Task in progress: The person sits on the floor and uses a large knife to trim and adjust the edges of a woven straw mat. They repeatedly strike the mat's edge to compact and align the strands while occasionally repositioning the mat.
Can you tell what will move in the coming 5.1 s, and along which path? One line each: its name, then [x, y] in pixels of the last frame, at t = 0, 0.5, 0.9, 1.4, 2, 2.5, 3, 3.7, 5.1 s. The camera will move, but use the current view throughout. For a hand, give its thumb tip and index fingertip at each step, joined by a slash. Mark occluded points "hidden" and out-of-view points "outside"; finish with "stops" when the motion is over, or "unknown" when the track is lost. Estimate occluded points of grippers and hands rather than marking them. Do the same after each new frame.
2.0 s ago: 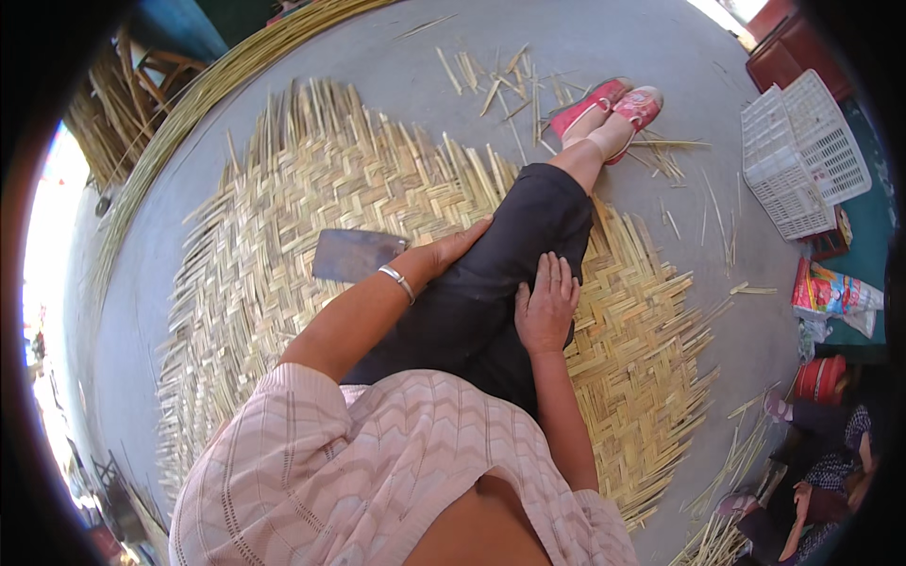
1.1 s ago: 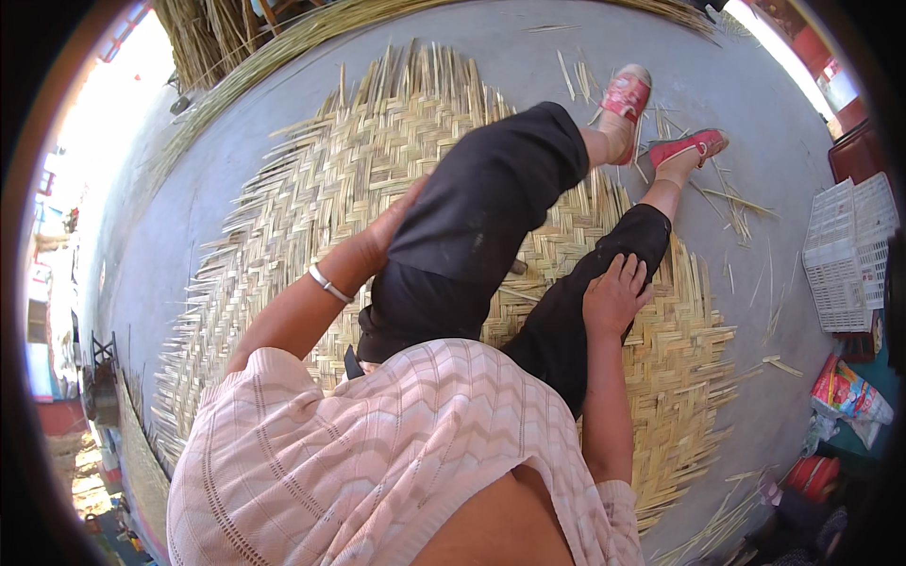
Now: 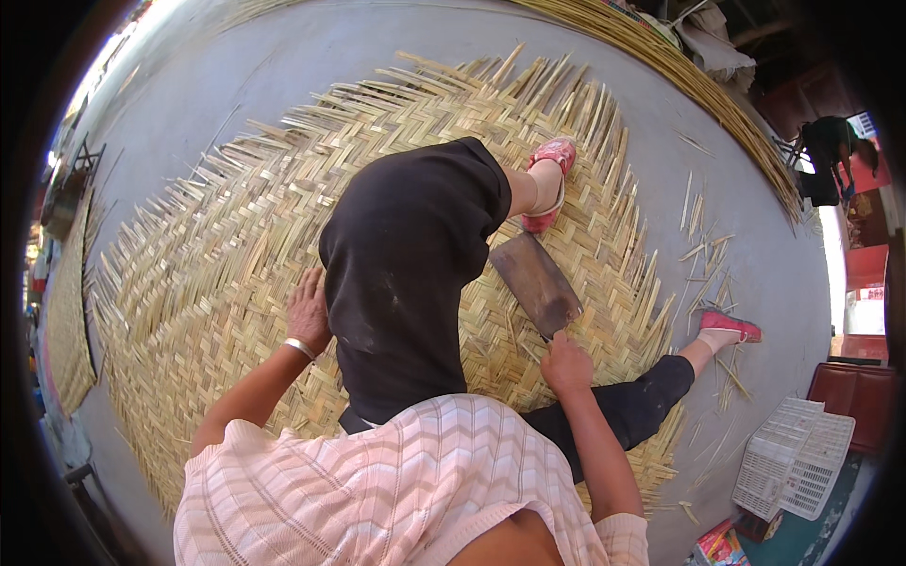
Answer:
large metal cleaver: [537, 284] [583, 294] [615, 233] [610, 104] [449, 29] [375, 70] [410, 87] [450, 87] [569, 123]
left hand: [340, 310]/[330, 278] [318, 351]/[304, 317] [326, 353]/[311, 317] [328, 353]/[314, 319] [330, 350]/[315, 317] [327, 345]/[312, 314] [330, 352]/[316, 321] [272, 310]/[252, 319] [231, 277]/[216, 297]
right hand: [552, 350]/[559, 345] [601, 371]/[613, 353] [632, 332]/[636, 332] [638, 198]/[644, 202] [477, 89]/[485, 91] [408, 112]/[414, 113] [439, 126]/[446, 129] [474, 114]/[483, 133] [603, 212]/[607, 204]

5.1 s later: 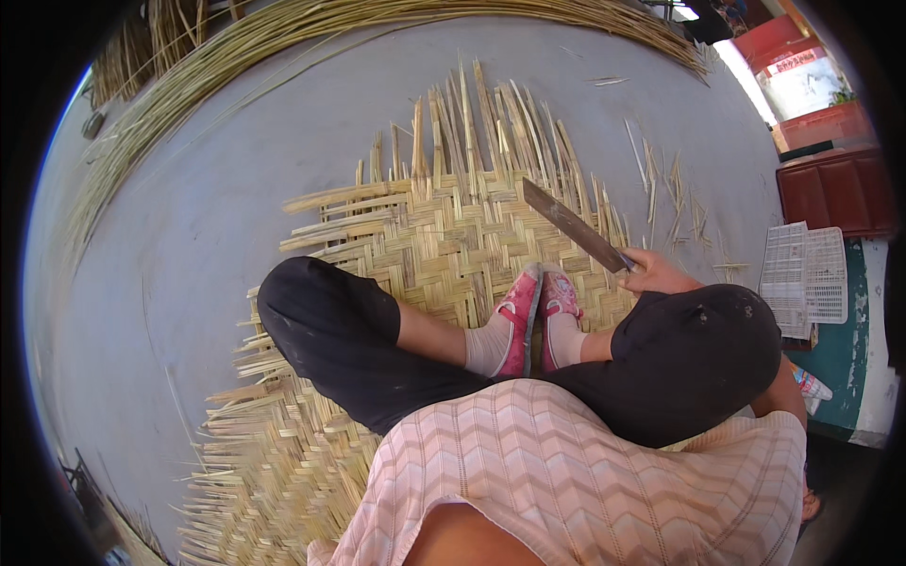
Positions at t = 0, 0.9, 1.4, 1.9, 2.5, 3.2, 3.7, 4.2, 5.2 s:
large metal cleaver: [571, 225] [547, 213] [590, 199] [583, 188] [579, 189] [568, 195] [564, 183] [560, 179] [549, 198]
short yellow straw offcut: hidden hidden hidden hidden hidden [620, 115] [591, 114] stops
left hand: [317, 495]/[319, 515] [557, 125]/[563, 117] [551, 147]/[553, 148] [555, 135]/[558, 135] [550, 141]/[545, 138] [603, 124]/[617, 104] [568, 149]/[539, 134] [535, 140]/[532, 140] [508, 132]/[526, 133]
right hand: [623, 283]/[611, 256] [603, 276]/[586, 250] [633, 253]/[623, 225] [625, 242]/[616, 212] [618, 239]/[611, 213] [609, 248]/[601, 215] [607, 238]/[601, 202] [605, 227]/[594, 197] [597, 246]/[587, 211]

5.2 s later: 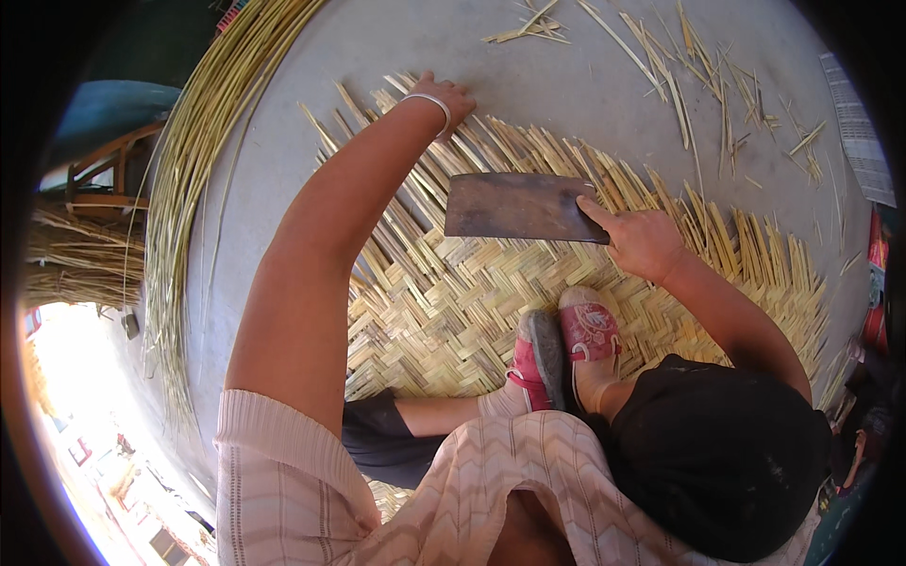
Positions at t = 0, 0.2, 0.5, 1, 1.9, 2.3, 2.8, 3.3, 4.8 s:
large metal cleaver: [522, 207] [507, 181] [495, 146] [498, 151] [498, 198] [475, 151] [472, 132] [512, 238] [508, 237]
left hand: [434, 133]/[461, 112] [433, 113]/[447, 106] [425, 94]/[433, 94] [445, 118]/[440, 115] [408, 124]/[430, 116] [396, 114]/[403, 115] [461, 49]/[448, 42] [430, 173]/[443, 158] [434, 173]/[444, 160]
right hand: [614, 241]/[581, 198] [608, 217]/[573, 173] [594, 176]/[558, 138] [592, 178]/[557, 142] [599, 230]/[564, 188] [576, 174]/[535, 137] [559, 162]/[530, 127] [608, 263]/[571, 225] [604, 258]/[571, 227]

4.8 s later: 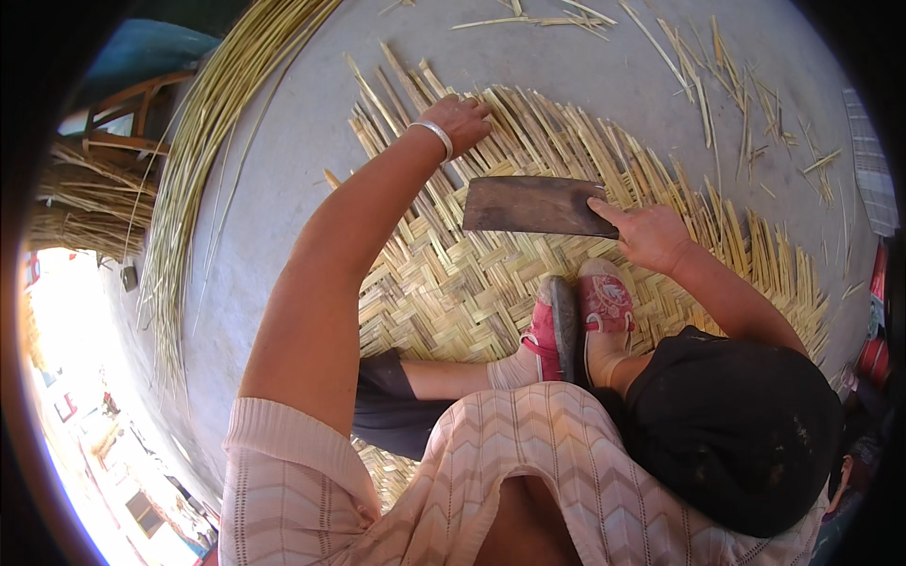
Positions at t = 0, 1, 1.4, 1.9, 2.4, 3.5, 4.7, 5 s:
large metal cleaver: [535, 205] [535, 195] [530, 192] [522, 184] [520, 220] [528, 185] [532, 190] [531, 182]
left hand: [467, 138]/[478, 128] [461, 132]/[463, 130] [447, 123]/[458, 119] [472, 144]/[469, 143] [467, 40]/[463, 38] [438, 85]/[441, 93] [528, 120]/[525, 121] [470, 70]/[473, 72]
right hand: [626, 236]/[596, 203] [627, 227]/[596, 193] [623, 219]/[589, 186] [611, 210]/[572, 174] [617, 254]/[582, 213] [620, 223]/[591, 186] [616, 224]/[580, 182] [622, 209]/[580, 171]

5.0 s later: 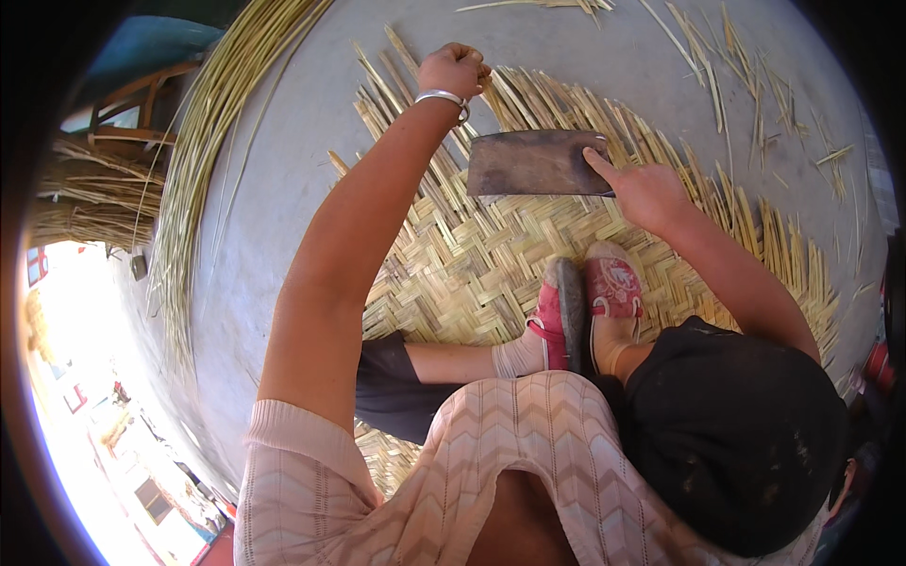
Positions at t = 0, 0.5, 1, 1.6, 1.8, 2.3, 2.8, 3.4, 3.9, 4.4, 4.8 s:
large metal cleaver: [538, 163] [532, 160] [527, 198] [487, 139] [486, 137] [495, 209] [463, 196] [442, 163] [441, 169] [452, 224] [465, 251]
left hand: [474, 51]/[478, 53] outside [426, 112]/[446, 103] [416, 107]/[417, 108] [455, 108]/[458, 105] [404, 117]/[420, 110] [395, 136]/[406, 131] [381, 135]/[393, 125] [413, 150]/[403, 148] [402, 78]/[409, 75] [396, 181]/[401, 173]
right hand: [631, 191]/[588, 152] [622, 194]/[586, 154] [625, 225]/[586, 187] [582, 157]/[538, 124] [578, 160]/[540, 124] [598, 223]/[553, 189] [567, 201]/[526, 177] [541, 170]/[494, 141] [533, 175]/[489, 147] [550, 229]/[510, 202] [561, 257]/[523, 231]

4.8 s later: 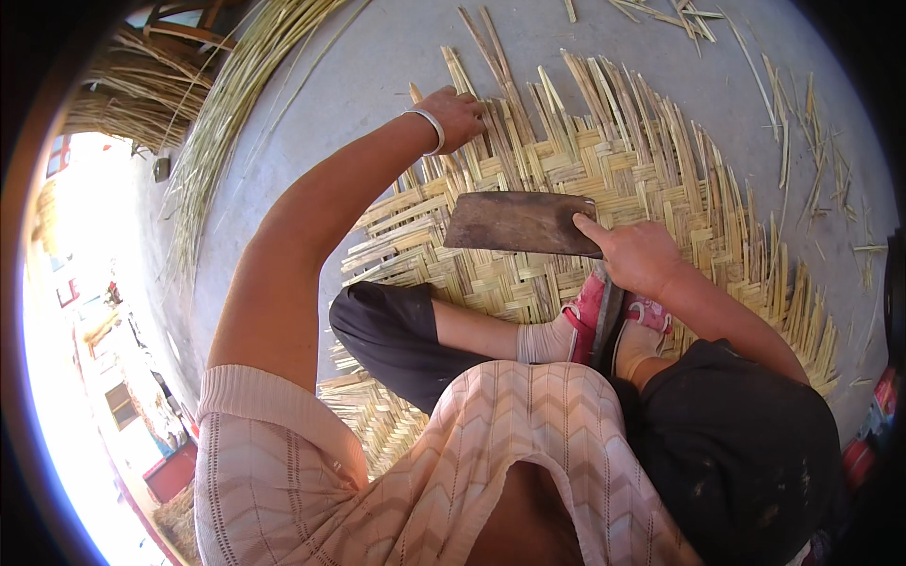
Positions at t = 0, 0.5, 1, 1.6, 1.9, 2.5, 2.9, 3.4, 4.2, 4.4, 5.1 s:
large metal cleaver: [521, 222] [519, 211] [525, 198] [517, 180] [516, 180] [511, 214] [485, 200] [474, 143] [481, 143] [476, 167] [500, 143]
flat pale straw offcut: hidden hidden hidden [424, 52] [387, 115] [427, 53] stops
left hand: [464, 135]/[471, 129] [462, 110]/[480, 98] [462, 102]/[467, 101] [445, 108]/[442, 108] [455, 143]/[447, 139] [413, 117]/[466, 94] [427, 125]/[453, 112] [425, 102]/[429, 103] [466, 41]/[461, 35] [431, 75]/[431, 46] [481, 113]/[467, 121]
right hand: [613, 255]/[583, 219] [610, 248]/[583, 209] [619, 238]/[588, 196] [606, 212]/[572, 173] [604, 210]/[574, 172] [606, 246]/[572, 207] [588, 221]/[551, 188] [574, 168]/[532, 130] [567, 170]/[534, 135] [570, 188]/[534, 155] [583, 170]/[546, 135]

